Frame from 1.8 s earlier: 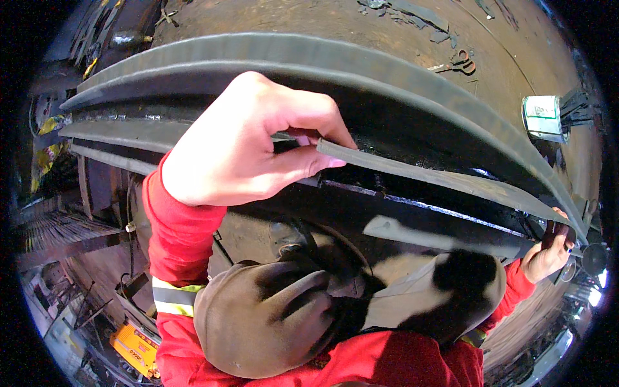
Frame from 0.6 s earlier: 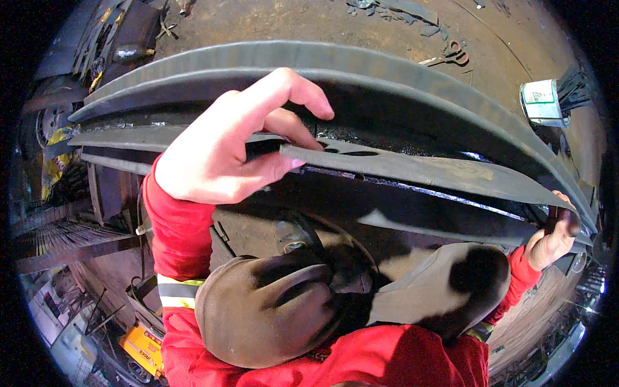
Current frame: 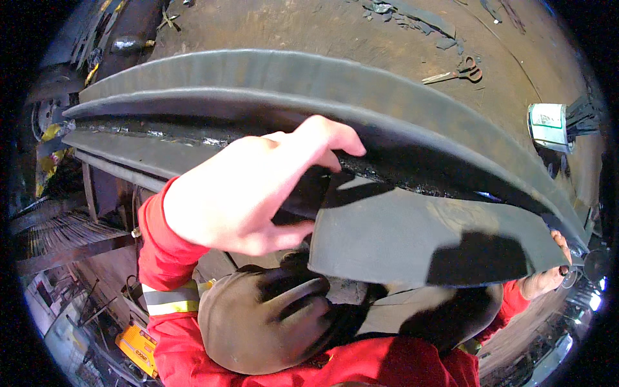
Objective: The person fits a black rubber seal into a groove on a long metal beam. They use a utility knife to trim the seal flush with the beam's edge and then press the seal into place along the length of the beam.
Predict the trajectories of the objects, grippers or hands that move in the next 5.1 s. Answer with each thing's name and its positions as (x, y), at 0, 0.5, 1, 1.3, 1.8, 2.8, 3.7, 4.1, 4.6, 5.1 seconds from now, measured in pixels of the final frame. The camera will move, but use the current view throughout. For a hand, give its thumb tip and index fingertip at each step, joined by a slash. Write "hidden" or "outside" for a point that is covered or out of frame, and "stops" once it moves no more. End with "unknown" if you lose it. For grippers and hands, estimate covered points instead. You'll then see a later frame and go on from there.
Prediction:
dark grey rubber seal strip: (445, 237) (453, 245) (459, 246) (453, 227) (467, 197) (458, 184) (510, 235) (510, 238) (512, 245) (513, 249)
left hand: (301, 220)/(346, 143) (298, 223)/(346, 166) (305, 226)/(368, 147) (298, 206)/(347, 149) (318, 211)/(363, 140) (285, 224)/(330, 149) (490, 272)/(499, 226) (497, 284)/(499, 224) (520, 296)/(512, 217) (537, 295)/(516, 222)
right hand: (555, 261)/(562, 244) (558, 264)/(565, 245) (558, 258)/(563, 241) (565, 248)/(566, 231) (570, 234)/(568, 229) (547, 201)/(551, 193) (521, 241)/(523, 231) (524, 234)/(523, 224) (525, 234)/(520, 228) (524, 234)/(525, 228)

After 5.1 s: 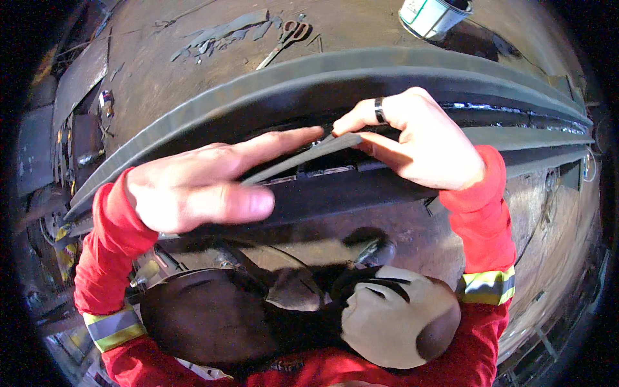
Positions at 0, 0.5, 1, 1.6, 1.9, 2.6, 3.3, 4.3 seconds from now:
dark grey rubber seal strip: (276, 170) (230, 208) (214, 212) (255, 159) (241, 136) (226, 124) (244, 135) (242, 150)
left hand: (289, 226)/(305, 134) (200, 287)/(199, 200) (168, 270)/(180, 218) (216, 203)/(249, 169) (207, 164)/(231, 153) (195, 123)/(210, 118) (212, 182)/(246, 130) (213, 188)/(252, 144)
right hand: (356, 139)/(344, 130) (375, 162)/(355, 147) (348, 183)/(329, 159) (307, 146)/(296, 139) (303, 132)/(291, 106) (291, 113)/(273, 90) (313, 125)/(301, 104) (322, 137)/(317, 126)

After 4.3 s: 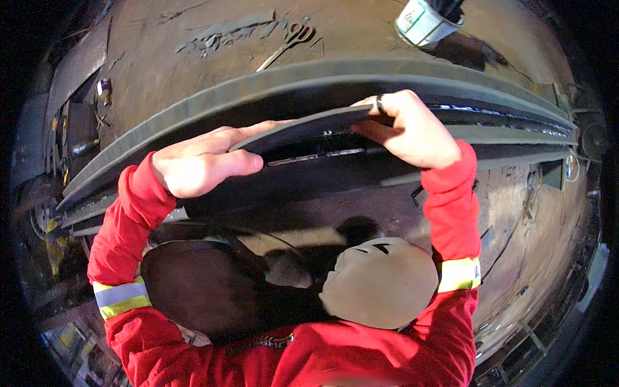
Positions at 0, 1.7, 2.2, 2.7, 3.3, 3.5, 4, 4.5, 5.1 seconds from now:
dark grey rubber seal strip: (280, 135) (291, 149) (297, 143) (305, 143) (330, 168) (330, 164) (299, 125) (305, 95) (312, 79)
left hand: (258, 168)/(290, 130) (340, 191)/(364, 111) (321, 196)/(370, 110) (309, 179)/(366, 113) (314, 195)/(372, 123) (323, 196)/(376, 115) (401, 177)/(394, 102) (205, 362)/(183, 348) (211, 372)/(202, 379)
right hand: (355, 128)/(349, 118) (355, 129)/(351, 126) (356, 136)/(351, 127) (370, 136)/(350, 129) (379, 156)/(360, 133) (376, 149)/(356, 124) (402, 120)/(394, 95) (380, 115)/(367, 98) (414, 107)/(406, 90)

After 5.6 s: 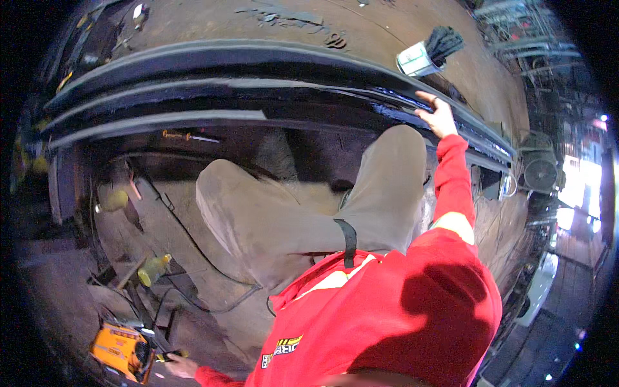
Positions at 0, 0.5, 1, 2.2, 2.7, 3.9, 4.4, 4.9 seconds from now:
dark grey rubber seal strip: (334, 92) (330, 96) (330, 96) (330, 96) (330, 96) (363, 137) (366, 136) (361, 139)
yellow and black utility knife: (172, 356) (381, 167) (420, 151) (414, 120) (417, 71) (412, 81) stops
left hand: (169, 350)/(161, 352) (356, 196)/(353, 159) (396, 173)/(383, 157) (402, 141)/(384, 112) (405, 86)/(385, 69) (397, 92)/(390, 83) stops
right hand: (418, 112)/(418, 98) (356, 177)/(348, 179) (404, 165)/(392, 146) (542, 141)/(548, 144) (404, 120)/(398, 102) (403, 123)/(394, 112) stops

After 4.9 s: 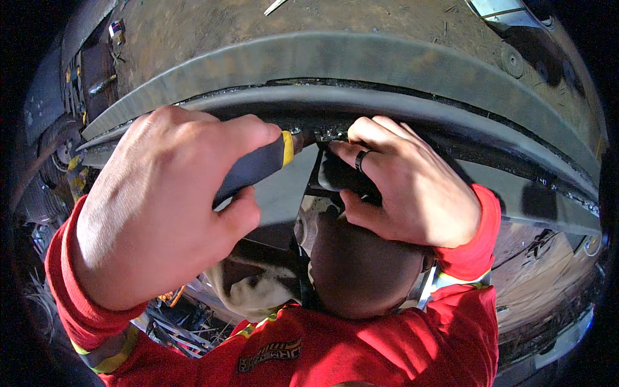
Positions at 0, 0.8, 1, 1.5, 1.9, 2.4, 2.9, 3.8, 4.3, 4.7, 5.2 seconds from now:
dark grey rubber seal strip: (276, 203) (267, 203) (274, 200) (293, 188) (295, 188) (281, 204) (289, 196) (264, 188) (216, 194) (224, 186) (276, 198)
yellow and black utility knife: (263, 160) (265, 164) (270, 163) (291, 163) (289, 167) (265, 179) (268, 162) (253, 172) (256, 179) (254, 179) (260, 180)
left hand: (224, 190)/(253, 133) (224, 196)/(261, 132) (230, 200)/(259, 138) (244, 206)/(267, 153) (242, 201)/(264, 156) (223, 203)/(254, 155) (231, 188)/(264, 125) (220, 205)/(237, 137) (223, 213)/(234, 143) (219, 210)/(238, 145) (231, 203)/(239, 141)
right hand: (358, 194)/(345, 149) (350, 198)/(340, 153) (350, 196)/(336, 152) (341, 197)/(334, 156) (341, 199)/(334, 156) (347, 193)/(345, 156) (349, 191)/(348, 149) (334, 187)/(351, 157) (326, 193)/(337, 161) (333, 185)/(347, 152) (343, 195)/(330, 156)

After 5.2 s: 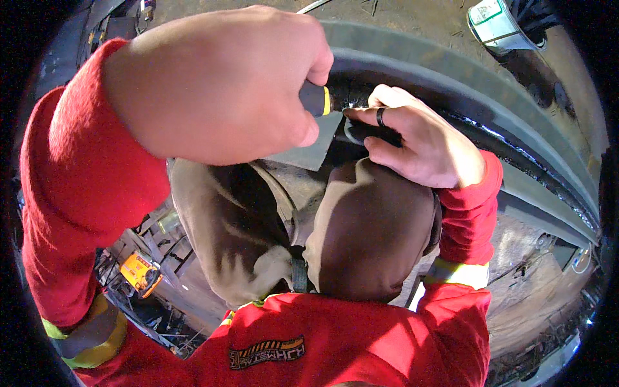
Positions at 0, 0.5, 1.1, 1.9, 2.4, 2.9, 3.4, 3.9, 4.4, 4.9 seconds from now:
dark grey rubber seal strip: (300, 155) (309, 155) (309, 151) (226, 112) (240, 99) (242, 81) (242, 70) (210, 84) (187, 98) (184, 106)
yellow and black utility knife: (315, 99) (316, 97) (316, 95) (111, 177) (101, 179) (125, 120) (162, 64) (129, 115) (144, 104) (141, 101)
right hand: (369, 150)/(359, 118) (372, 148)/(366, 119) (370, 148)/(370, 122) (384, 132)/(353, 103) (386, 147)/(333, 104) (214, 67)/(237, 71) (208, 76)/(236, 73) (175, 95)/(186, 86) (168, 101)/(180, 90) (166, 105)/(183, 86)

